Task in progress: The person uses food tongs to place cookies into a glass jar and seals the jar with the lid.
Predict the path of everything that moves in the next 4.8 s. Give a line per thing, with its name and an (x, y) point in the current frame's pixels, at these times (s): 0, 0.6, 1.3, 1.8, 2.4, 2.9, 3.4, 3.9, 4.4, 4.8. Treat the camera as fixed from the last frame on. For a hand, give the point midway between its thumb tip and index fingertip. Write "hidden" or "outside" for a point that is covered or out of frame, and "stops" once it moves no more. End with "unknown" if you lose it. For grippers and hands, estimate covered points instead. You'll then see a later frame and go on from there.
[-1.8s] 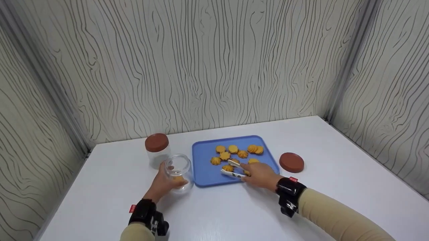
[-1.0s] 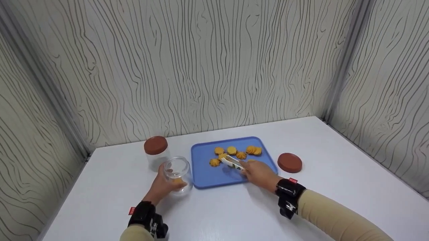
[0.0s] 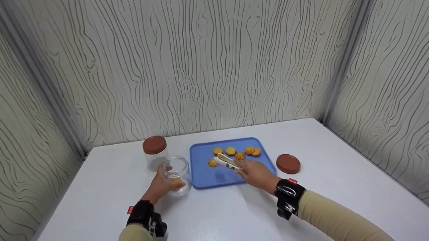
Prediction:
white food tongs: (229, 163) (221, 157) (211, 157) (202, 157) (195, 162) (192, 163) (199, 162) (207, 161) (220, 162) (232, 161)
golden flower-shaped cookie: (219, 157) (209, 153) (198, 151) (189, 153) (181, 157) (176, 171) hidden hidden hidden hidden
right hand: (240, 171) (233, 167) (222, 165) (215, 166) (206, 170) (203, 171) (209, 170) (217, 170) (231, 170) (243, 170)

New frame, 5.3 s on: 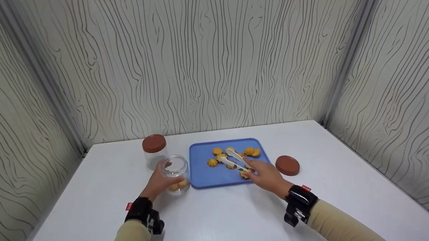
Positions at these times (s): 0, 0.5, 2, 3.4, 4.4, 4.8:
white food tongs: (237, 161) (243, 164) (254, 171) (257, 174) (248, 169) (240, 165)
golden flower-shaped cookie: (245, 175) (245, 175) (245, 175) (248, 166) (238, 159) (230, 157)
right hand: (249, 172) (253, 173) (263, 181) (266, 183) (258, 177) (251, 174)

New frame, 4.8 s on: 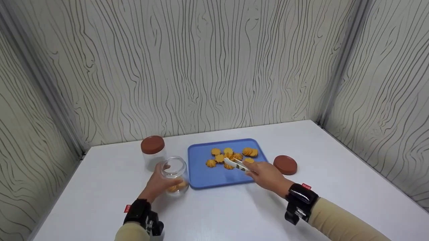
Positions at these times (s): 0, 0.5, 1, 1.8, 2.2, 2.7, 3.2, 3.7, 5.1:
white food tongs: (239, 165) (230, 162) (222, 162) (211, 161) (204, 162) (196, 163) (186, 162) (195, 161) (223, 164)
golden flower-shaped cookie: (229, 157) (220, 155) (212, 154) (200, 154) (193, 155) (183, 155) (175, 160) hidden hidden
right hand: (249, 174) (241, 170) (233, 170) (222, 169) (216, 169) (206, 170) (198, 171) (206, 170) (233, 172)

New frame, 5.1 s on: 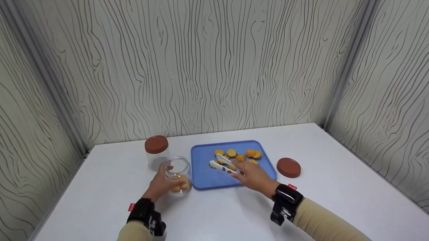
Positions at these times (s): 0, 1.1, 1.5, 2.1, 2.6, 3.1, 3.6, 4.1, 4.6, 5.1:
white food tongs: (227, 165) (237, 168) (239, 168) (240, 168) (240, 169) (237, 165) (225, 162) (219, 162) (209, 161) (197, 163)
golden flower-shaped cookie: (232, 167) (232, 167) (232, 167) (232, 167) (233, 166) (228, 161) (214, 158) (207, 158) (198, 157) (184, 159)
right hand: (236, 174) (247, 177) (249, 177) (250, 177) (249, 178) (247, 175) (235, 171) (229, 171) (220, 170) (207, 171)

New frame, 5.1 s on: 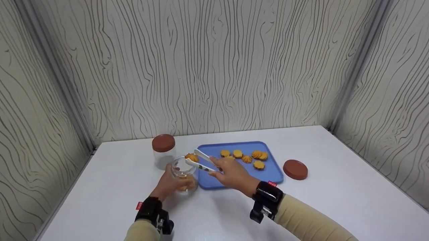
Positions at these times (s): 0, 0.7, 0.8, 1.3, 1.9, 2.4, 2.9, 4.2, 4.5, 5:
white food tongs: (204, 162) (196, 163) (196, 163) (209, 161) (218, 162) (225, 163) (229, 165) stops
golden flower-shaped cookie: (192, 158) (185, 164) hidden hidden hidden hidden hidden hidden hidden hidden
right hand: (214, 171) (207, 171) (208, 171) (219, 170) (228, 171) (234, 172) (238, 174) stops

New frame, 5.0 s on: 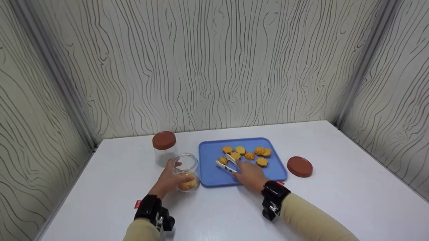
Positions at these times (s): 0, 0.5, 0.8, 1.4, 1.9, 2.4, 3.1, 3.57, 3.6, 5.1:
white food tongs: (231, 165) (231, 163) (233, 162) (233, 162) (233, 161) (230, 160) (224, 160) (217, 161) (216, 160) (199, 164)
golden flower-shaped cookie: (223, 161) (223, 159) (224, 158) (225, 158) (224, 156) (219, 155) (212, 154) (204, 156) (204, 156) (187, 160)
right hand: (239, 173) (239, 172) (243, 172) (244, 172) (245, 171) (241, 171) (236, 170) (228, 170) (228, 170) (211, 173)

